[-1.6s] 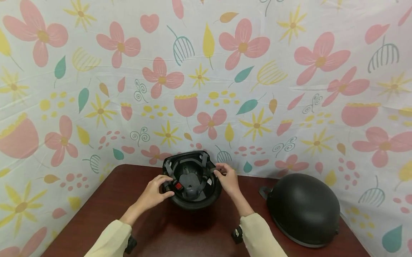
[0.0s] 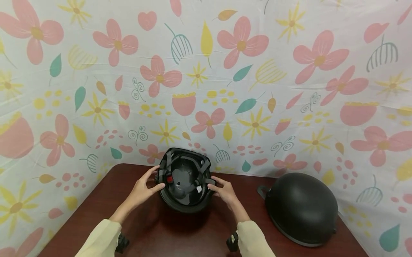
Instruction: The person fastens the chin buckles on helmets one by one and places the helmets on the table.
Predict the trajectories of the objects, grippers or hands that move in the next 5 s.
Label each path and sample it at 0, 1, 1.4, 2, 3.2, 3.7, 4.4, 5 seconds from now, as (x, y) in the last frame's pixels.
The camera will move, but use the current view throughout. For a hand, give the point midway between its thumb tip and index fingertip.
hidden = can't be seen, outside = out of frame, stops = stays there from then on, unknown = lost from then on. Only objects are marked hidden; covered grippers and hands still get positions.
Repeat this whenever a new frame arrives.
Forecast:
right hand: (217, 181) (211, 191) (208, 193) (210, 191) (180, 166) (186, 165) (201, 164) (214, 164)

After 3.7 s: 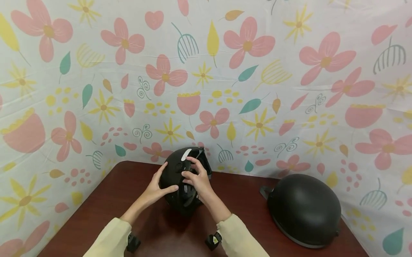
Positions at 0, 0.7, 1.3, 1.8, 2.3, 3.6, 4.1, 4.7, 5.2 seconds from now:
black helmet with red chin buckle: (185, 181) (183, 179) (188, 179) (195, 179) (196, 180) (200, 179) (202, 181) (206, 184) (211, 188)
right hand: (190, 164) (205, 163) (218, 164) (224, 164) (225, 164) (228, 164) (228, 165) (232, 169) (235, 172)

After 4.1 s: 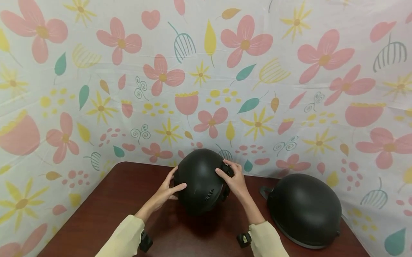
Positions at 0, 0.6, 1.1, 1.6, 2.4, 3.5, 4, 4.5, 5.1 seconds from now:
black helmet with red chin buckle: (201, 181) (205, 184) (210, 188) (214, 193) (219, 197) (214, 196) (194, 195) (171, 194) (163, 192)
left hand: (188, 175) (189, 177) (194, 180) (200, 183) (208, 187) (204, 186) (182, 184) (160, 183) (155, 181)
right hand: (227, 165) (230, 168) (234, 172) (240, 177) (244, 182) (240, 182) (218, 181) (196, 183) (188, 180)

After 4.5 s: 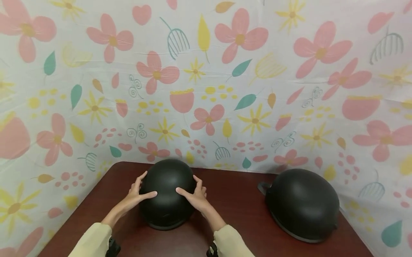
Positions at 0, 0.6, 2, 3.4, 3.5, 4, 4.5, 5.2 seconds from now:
left hand: (157, 183) (152, 180) (176, 174) (244, 182) (248, 183) (254, 189) (265, 193) (270, 196)
right hand: (193, 182) (185, 179) (213, 179) (289, 165) (295, 166) (316, 171) (324, 176) (316, 179)

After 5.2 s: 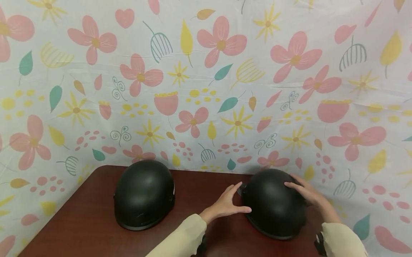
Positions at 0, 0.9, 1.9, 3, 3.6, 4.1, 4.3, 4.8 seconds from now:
black helmet with gray strap: (275, 203) (252, 205) (240, 205) (226, 205) (219, 198) (218, 194) (217, 193) (217, 189)
left hand: (252, 195) (244, 192) (231, 192) (220, 189) (218, 182) (221, 179) (220, 178) (224, 176)
right hand: (295, 177) (276, 182) (266, 184) (254, 183) stops

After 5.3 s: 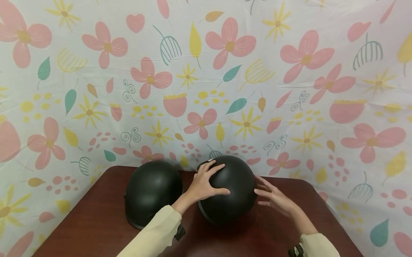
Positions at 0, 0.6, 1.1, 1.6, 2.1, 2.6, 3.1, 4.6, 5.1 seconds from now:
black helmet with gray strap: (227, 191) (232, 191) (233, 190) (235, 190) (236, 189) (232, 186) stops
left hand: (233, 178) (241, 178) (235, 177) (227, 175) (228, 174) (227, 171) (232, 175) (239, 182) (237, 186)
right hand: (262, 181) (247, 165) (251, 166) unknown

